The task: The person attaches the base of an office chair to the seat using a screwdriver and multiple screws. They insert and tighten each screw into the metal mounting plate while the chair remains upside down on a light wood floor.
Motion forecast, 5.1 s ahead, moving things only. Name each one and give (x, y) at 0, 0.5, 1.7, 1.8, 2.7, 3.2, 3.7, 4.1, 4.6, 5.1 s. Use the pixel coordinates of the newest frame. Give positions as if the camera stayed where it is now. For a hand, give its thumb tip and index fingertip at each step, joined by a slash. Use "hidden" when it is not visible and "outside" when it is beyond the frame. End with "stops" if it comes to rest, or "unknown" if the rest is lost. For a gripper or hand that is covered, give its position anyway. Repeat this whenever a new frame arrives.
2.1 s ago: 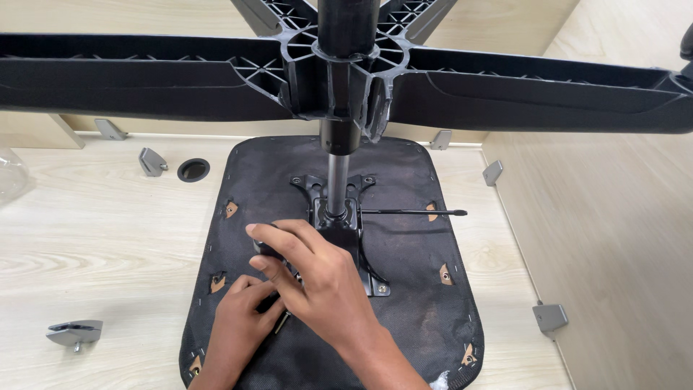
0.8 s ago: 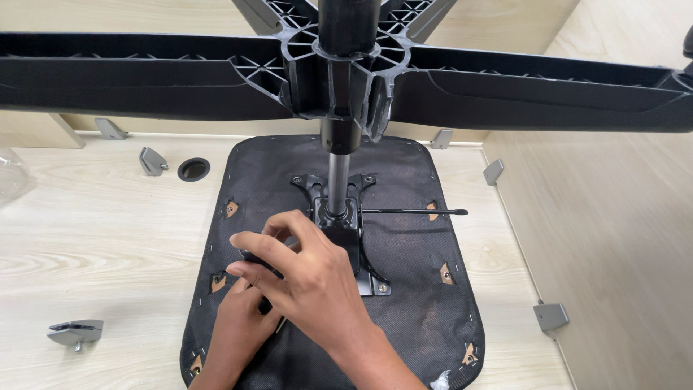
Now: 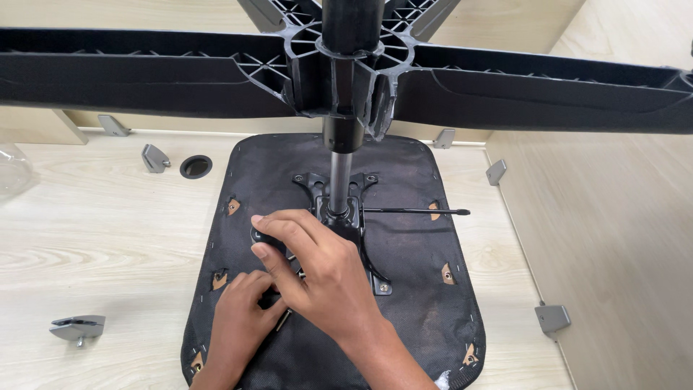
black-handled screwdriver: (267, 241) (272, 242) (270, 240) (270, 241) (285, 241) (286, 240) (273, 242) (269, 240) (260, 240) (269, 241)
left hand: (288, 298)/(276, 285) (290, 298)/(280, 285) (286, 295)/(274, 281) (288, 295)/(276, 284) (290, 293)/(284, 283) (293, 293)/(282, 285) (291, 295)/(280, 280) (284, 292)/(278, 277) (266, 293)/(268, 270) (261, 293)/(270, 276)
right hand: (252, 245)/(253, 220) (257, 246)/(255, 219) (261, 247)/(256, 220) (278, 243)/(260, 220) (266, 245)/(277, 217) (266, 244)/(274, 212) (275, 241)/(265, 214) (261, 245)/(261, 222) (253, 244)/(245, 218) (255, 244)/(256, 218)

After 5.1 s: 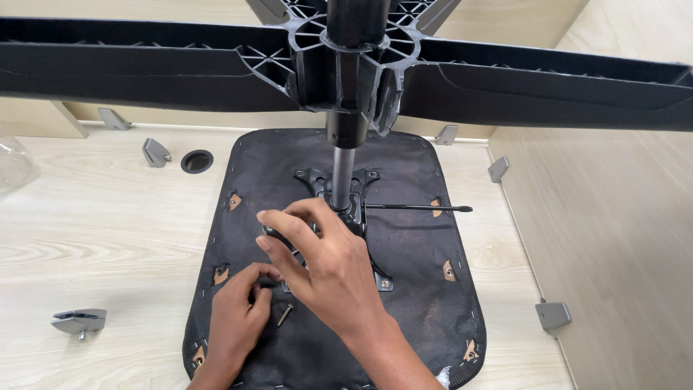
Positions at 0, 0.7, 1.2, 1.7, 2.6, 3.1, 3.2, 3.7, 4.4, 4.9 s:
black-handled screwdriver: (277, 238) (281, 235) (282, 241) (287, 238) (286, 239) (282, 240) (282, 240) (286, 241) stops
right hand: (263, 241)/(264, 215) (274, 233)/(269, 212) (260, 249)/(275, 225) (266, 242)/(280, 220) (284, 245)/(279, 220) (291, 247)/(281, 222) (273, 243)/(271, 219) (269, 245)/(284, 223) (270, 248)/(286, 219) (269, 249)/(278, 225)

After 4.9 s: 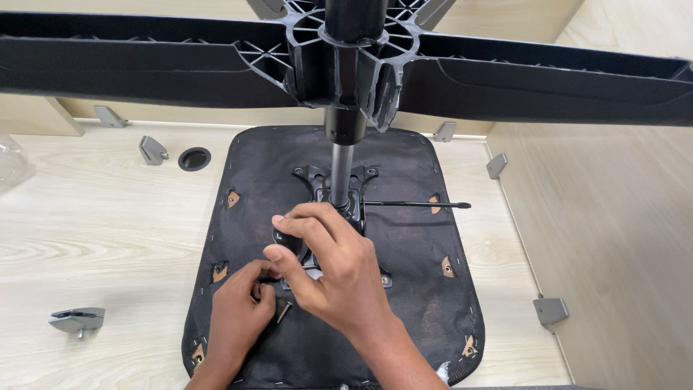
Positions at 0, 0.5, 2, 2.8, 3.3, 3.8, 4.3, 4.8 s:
right hand: (269, 246)/(278, 221) (286, 245)/(287, 229) (266, 252)/(272, 230) (265, 251)/(283, 232) (289, 244)/(280, 226) (289, 246)/(287, 229) (296, 244)/(281, 223) (280, 239)/(281, 221)

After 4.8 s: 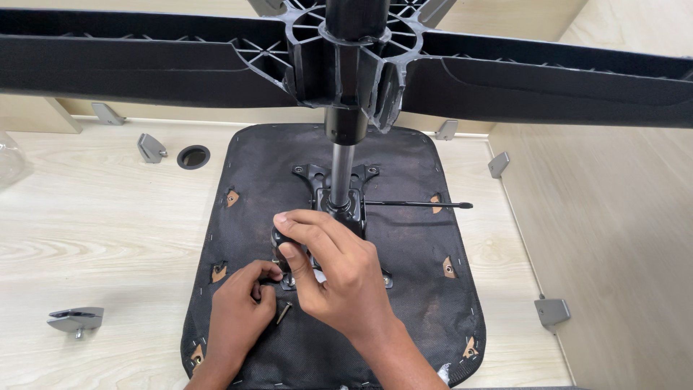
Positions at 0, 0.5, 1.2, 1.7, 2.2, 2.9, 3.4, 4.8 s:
black-handled screwdriver: (283, 244) (280, 244) (275, 244) (323, 242) (307, 258) (362, 289) (364, 286) (414, 181)
silver screw: hidden hidden hidden (315, 302) (309, 293) (302, 281) (299, 277) (375, 172)
left hand: (269, 284)/(275, 269) (273, 286)/(279, 274) (251, 281)/(254, 263) (310, 300)/(293, 288) (314, 303)/(296, 286) (304, 292)/(293, 286) (295, 282)/(285, 269) (308, 289)/(296, 249)
right hand: (280, 242)/(281, 223) (267, 250)/(274, 229) (254, 249)/(269, 229) (335, 193)/(333, 179) (284, 267)/(291, 257) (309, 297)/(308, 277) (307, 278)/(314, 269) (380, 168)/(394, 162)

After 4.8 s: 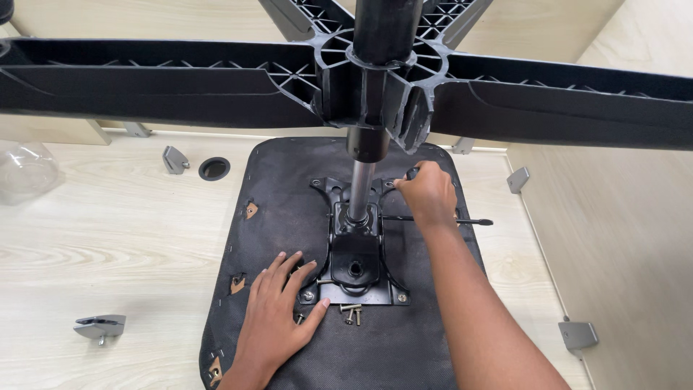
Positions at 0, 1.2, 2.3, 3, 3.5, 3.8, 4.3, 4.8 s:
black-handled screwdriver: (431, 194) (420, 186) (440, 205) (439, 205) (419, 209) (401, 216) (419, 227) (416, 229)
right hand: (396, 181)/(410, 174) (393, 188)/(402, 179) (394, 184)/(406, 175) (398, 182)/(404, 176) (401, 155)/(414, 153) (422, 175)/(425, 168) (434, 176)/(428, 187) (426, 175)/(422, 189)

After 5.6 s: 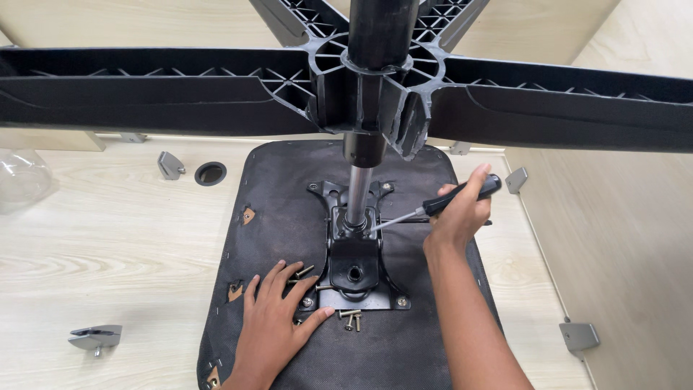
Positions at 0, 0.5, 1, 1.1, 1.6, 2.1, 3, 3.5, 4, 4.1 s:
black-handled screwdriver: (431, 207) (425, 177) (429, 178) (430, 178) (437, 180) (433, 177) (401, 159) stops
right hand: (485, 170)/(461, 183) (420, 169)/(432, 162) (435, 163)/(445, 164) (437, 165)/(447, 164) (444, 167)/(453, 169) (443, 163)/(452, 162) (398, 153)/(412, 143) (398, 151)/(412, 145) (400, 146)/(411, 137) (403, 147)/(410, 137)

